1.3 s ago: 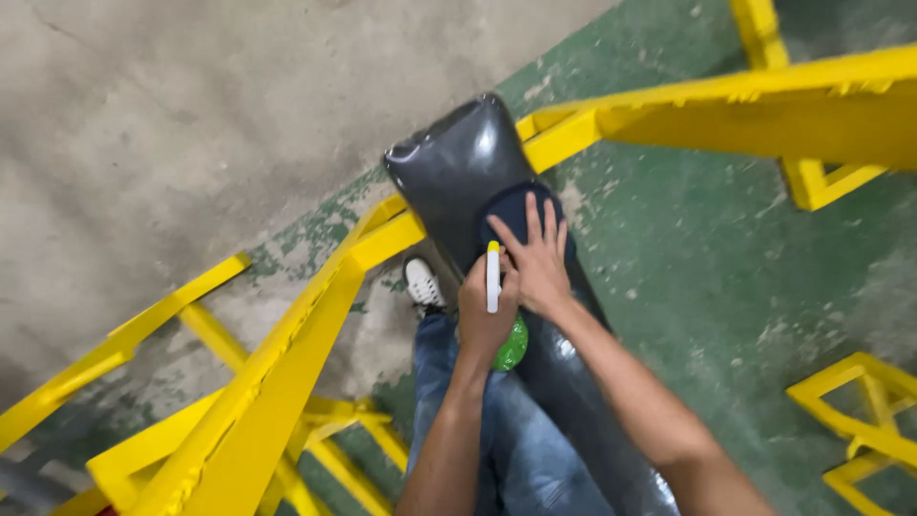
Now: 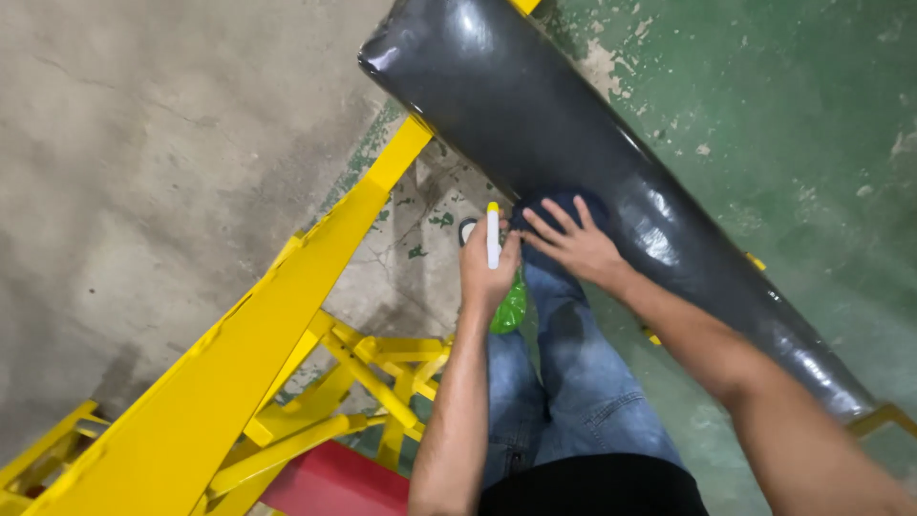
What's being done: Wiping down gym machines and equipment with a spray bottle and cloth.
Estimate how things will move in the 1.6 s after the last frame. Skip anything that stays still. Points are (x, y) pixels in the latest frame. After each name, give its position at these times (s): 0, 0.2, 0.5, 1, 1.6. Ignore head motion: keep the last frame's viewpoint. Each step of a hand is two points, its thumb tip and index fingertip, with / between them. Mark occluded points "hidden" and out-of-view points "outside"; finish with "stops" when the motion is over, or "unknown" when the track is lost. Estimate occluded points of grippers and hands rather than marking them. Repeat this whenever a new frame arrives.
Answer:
green spray bottle with white nozzle: (500, 280) (503, 299) (518, 311) (567, 297) (607, 295)
dark blue cloth: (560, 225) (524, 170) (545, 166) (663, 195) (665, 177)
left hand: (515, 235)/(505, 218) (519, 257)/(509, 237) (541, 271)/(533, 261) (598, 261)/(587, 244) (635, 253)/(623, 255)
right hand: (558, 253)/(520, 232) (496, 207)/(481, 175) (527, 206)/(521, 170) (643, 209)/(676, 178) (656, 184)/(670, 156)

